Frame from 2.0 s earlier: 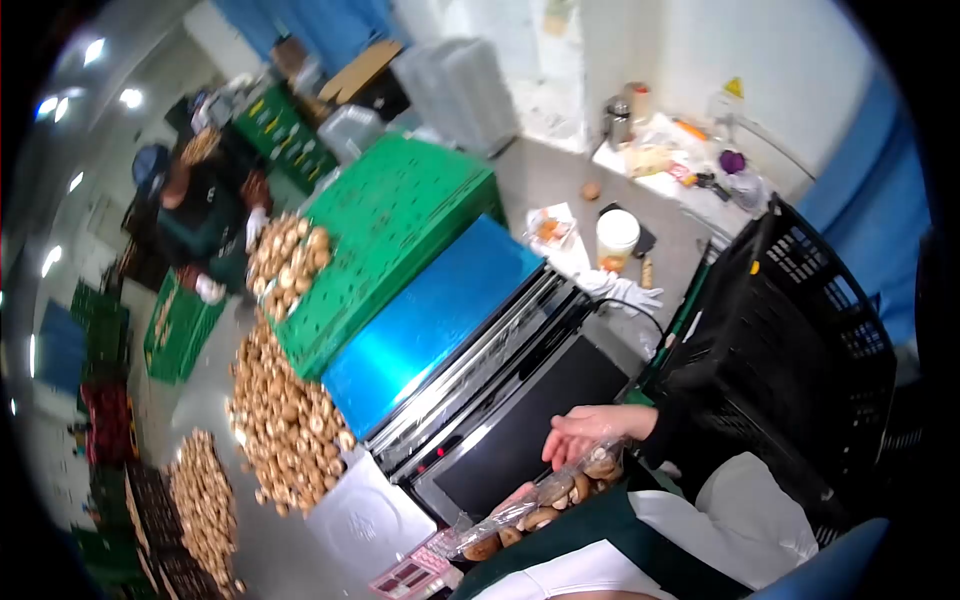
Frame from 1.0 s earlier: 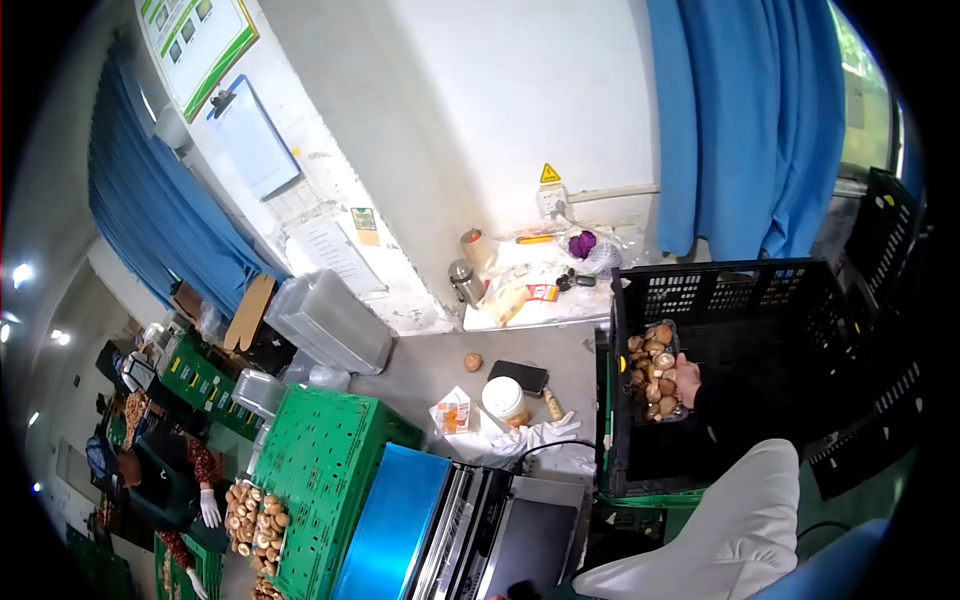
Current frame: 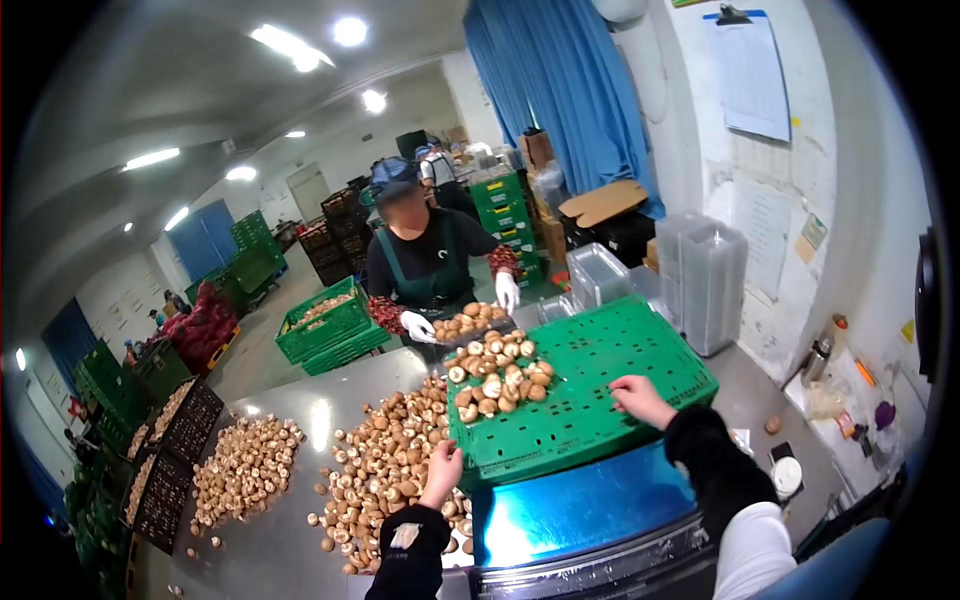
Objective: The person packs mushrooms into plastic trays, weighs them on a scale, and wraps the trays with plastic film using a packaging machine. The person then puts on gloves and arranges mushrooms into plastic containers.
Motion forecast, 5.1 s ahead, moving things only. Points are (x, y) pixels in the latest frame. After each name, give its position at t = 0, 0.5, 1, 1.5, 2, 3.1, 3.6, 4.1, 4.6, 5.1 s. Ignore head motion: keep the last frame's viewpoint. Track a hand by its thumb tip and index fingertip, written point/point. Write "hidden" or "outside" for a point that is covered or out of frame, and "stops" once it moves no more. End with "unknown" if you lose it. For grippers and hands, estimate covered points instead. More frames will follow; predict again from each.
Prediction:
open clear tray of mushrooms: (504, 391) (514, 413) (593, 510) (608, 506) (590, 512) stops
single brown mushroom: hidden hidden hidden (575, 506) (505, 549) (352, 563) hidden hidden hidden hidden
single brown mushroom: hidden hidden hidden hidden hidden hidden (372, 533) (599, 515) (605, 527) (605, 527)
left hand: (460, 449)/(456, 445) (465, 442)/(460, 433) (532, 544)/(521, 524) (579, 517)/(582, 500) (505, 557)/(506, 543) (354, 567)/(351, 563) (381, 531)/(369, 528) (600, 535)/(607, 521) (543, 565)/(560, 552) (537, 586)/(548, 580)
right hand: (615, 391)/(612, 388) (572, 399)/(569, 396) (657, 495)/(655, 486) (613, 544)/(610, 522) (587, 528)/(587, 508) (613, 569)/(611, 554) (682, 567)/(686, 552) (674, 561)/(677, 547) (683, 509)/(678, 497) (675, 545)/(665, 547)

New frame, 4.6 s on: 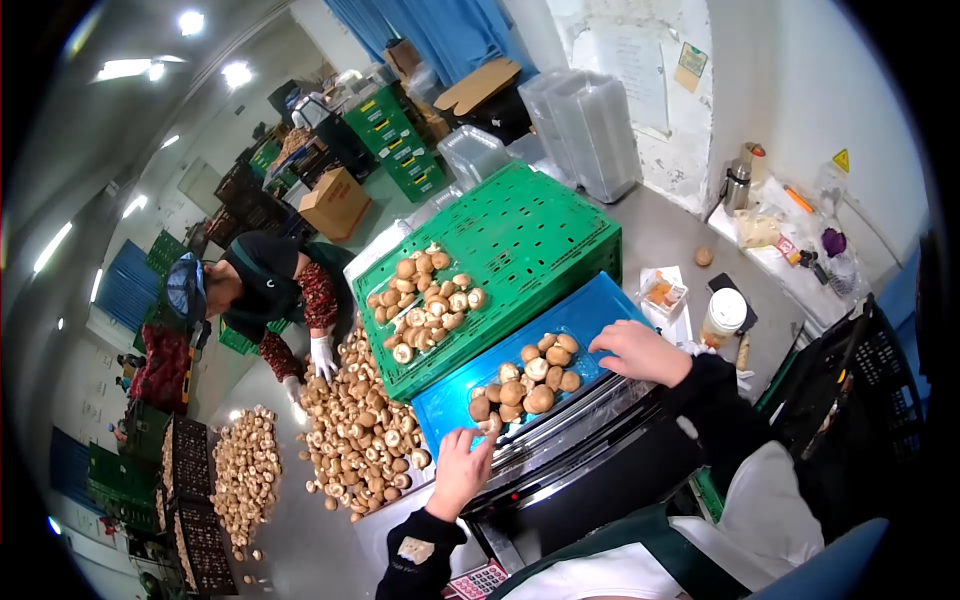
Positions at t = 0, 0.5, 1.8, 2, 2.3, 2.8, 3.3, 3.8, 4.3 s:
clear plastic wrapping film: (567, 432) (561, 430) (560, 445) (561, 444) (569, 446) (566, 447) (549, 447) stops
left hand: (489, 453)/(498, 436) (499, 475)/(508, 465) (483, 483)/(472, 486) (489, 480)/(480, 467) (477, 492)/(480, 485) (478, 499)/(481, 487) (513, 460)/(512, 445) (516, 466)/(517, 454) (526, 467)/(526, 462)
right hand: (608, 364)/(598, 352) (622, 401)/(611, 405) (631, 398)/(632, 407) (616, 384)/(618, 394) (647, 390)/(650, 401) (629, 409)/(638, 404) (572, 428)/(568, 423) (573, 444)/(573, 436) (563, 465)/(565, 459)

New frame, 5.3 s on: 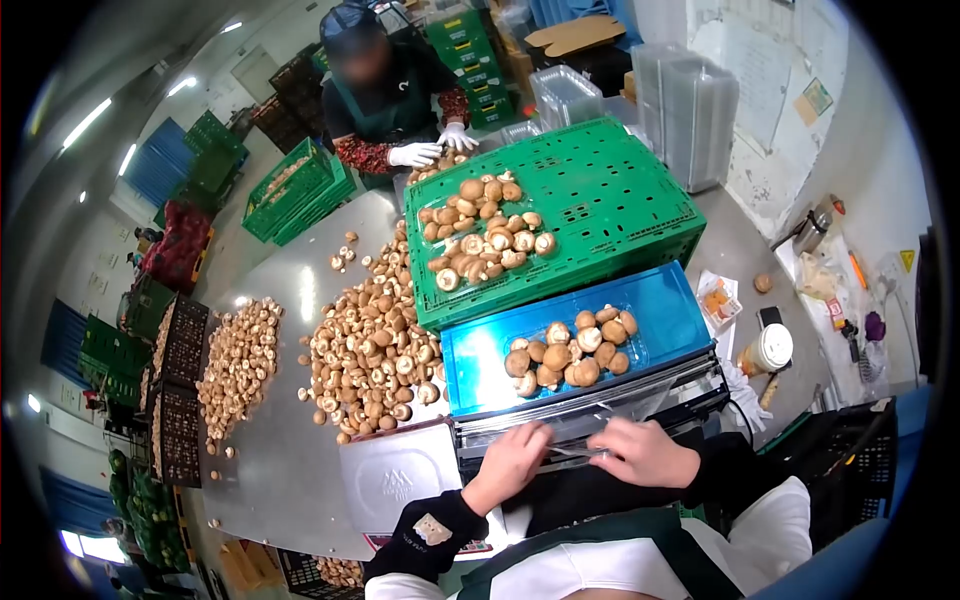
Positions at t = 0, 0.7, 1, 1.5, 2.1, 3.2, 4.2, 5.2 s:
open clear tray of mushrooms: (570, 349) (570, 349) (570, 349) (570, 349) (571, 353) (443, 383) (372, 498) (372, 498)
clear plastic wrapping film: (574, 429) (575, 432) (573, 464) (587, 468) (667, 376) stops
left hand: (544, 452)/(546, 435) (546, 464)/(550, 453) (507, 472)/(505, 442) (484, 559)/(493, 544) (459, 587)/(456, 582) (398, 407)/(403, 396) (365, 471)/(356, 460) (446, 408)/(455, 403)
right hand: (603, 460)/(599, 440) (623, 430)/(625, 431) (618, 485)/(621, 484) (693, 491)/(695, 485) (645, 340)/(645, 327) (507, 363)/(505, 357) (622, 376)/(622, 362) (715, 342)/(704, 341)

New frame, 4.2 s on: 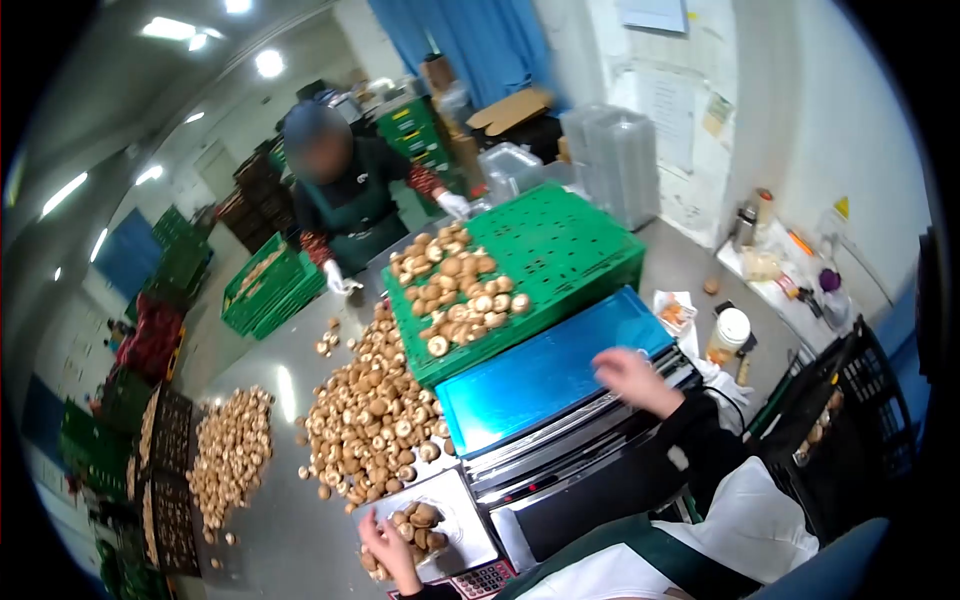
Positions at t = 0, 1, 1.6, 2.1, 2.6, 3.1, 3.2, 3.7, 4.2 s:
clear plastic wrapping film: (640, 372) (640, 372) (640, 372) (613, 391) (606, 389) (589, 394) (587, 393) (578, 403) (559, 417)
blue wrapping machine lid: (552, 372) (552, 370) (543, 336) (540, 336) (540, 336) (540, 340) (541, 342) (545, 365) (545, 365)
left hand: (385, 521)/(374, 512) (451, 455)/(459, 449) (431, 422)/(425, 406) (436, 417)/(418, 400) (447, 414)/(419, 402) (465, 422)/(430, 409) (467, 423)/(437, 411) (510, 454)/(503, 448) (495, 453)/(494, 453)
right hand: (601, 378)/(598, 369) (676, 339)/(667, 343) (657, 309)/(655, 293) (595, 394)/(603, 377) (600, 392)/(609, 385) (612, 376)/(603, 373) (612, 370)/(604, 370) (613, 365)/(604, 368) (626, 374)/(617, 377)

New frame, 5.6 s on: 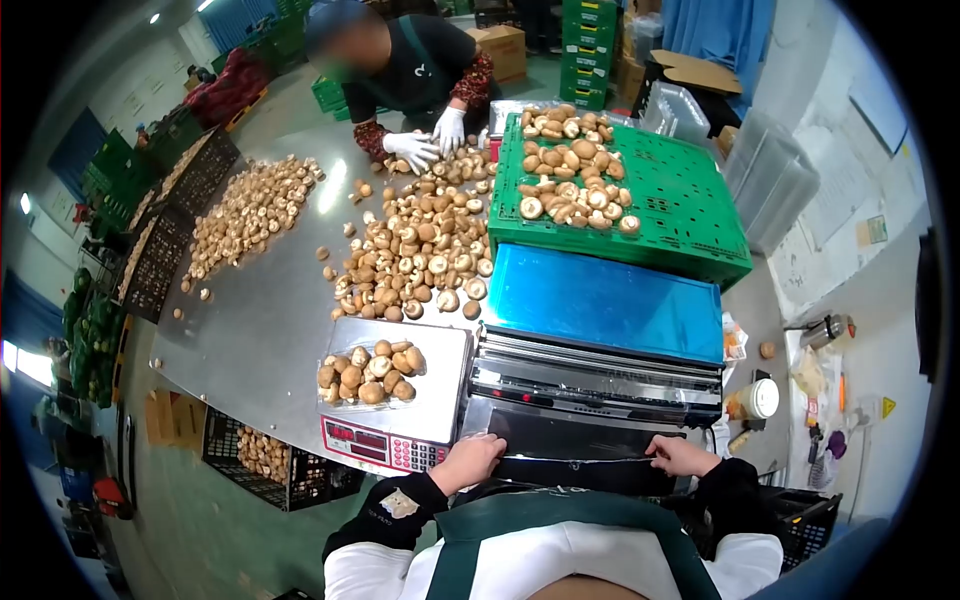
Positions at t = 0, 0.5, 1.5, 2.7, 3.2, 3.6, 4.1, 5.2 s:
clear plastic wrapping film: (576, 446) (577, 447) (601, 371) stops
white fabric glove: hidden hidden hidden hidden (543, 388) (554, 396) (570, 407) (623, 437)
left hand: (496, 460)/(498, 453) (500, 476)/(493, 470) (430, 512)/(436, 500) (433, 416)/(419, 387) (539, 381)/(565, 368) (534, 380)/(556, 362) (568, 406)/(586, 385) (538, 420)/(543, 411)
right hand: (652, 461)/(652, 454) (650, 469)/(655, 465) (744, 336)/(744, 330) (654, 354)/(652, 355) (535, 403)/(539, 360) (529, 412)/(531, 359) (583, 365)/(584, 327) (641, 426)/(618, 439)

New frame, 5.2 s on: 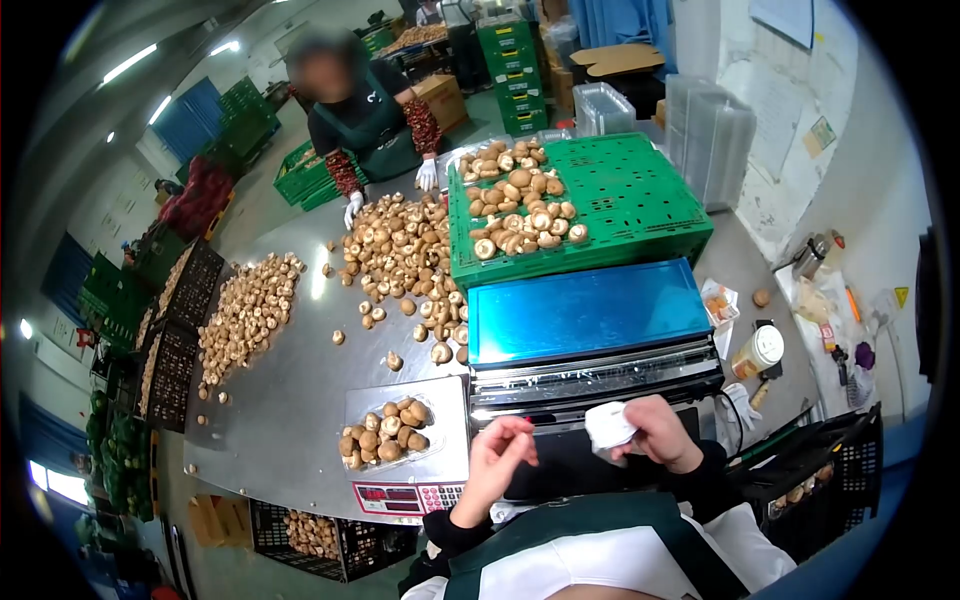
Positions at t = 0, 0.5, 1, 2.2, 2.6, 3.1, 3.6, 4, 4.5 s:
white fabric glove: (609, 429) (566, 449) (559, 452) (579, 471) (561, 460) (567, 449) (537, 459) (536, 464) (579, 570)
left hand: (523, 434)/(529, 426) (554, 461)/(550, 455) (556, 477)/(555, 470) (550, 476)/(573, 468) (550, 469)/(558, 452) (482, 467)/(478, 443) (508, 454)/(511, 449) (521, 460)/(519, 457) outside
right hand: (622, 414)/(606, 432) (581, 446)/(574, 457) (564, 453)/(559, 447) (572, 448)/(564, 454) (576, 468)/(570, 450) (582, 446)/(573, 430) (577, 436)/(576, 409) (547, 469)/(546, 460) outside

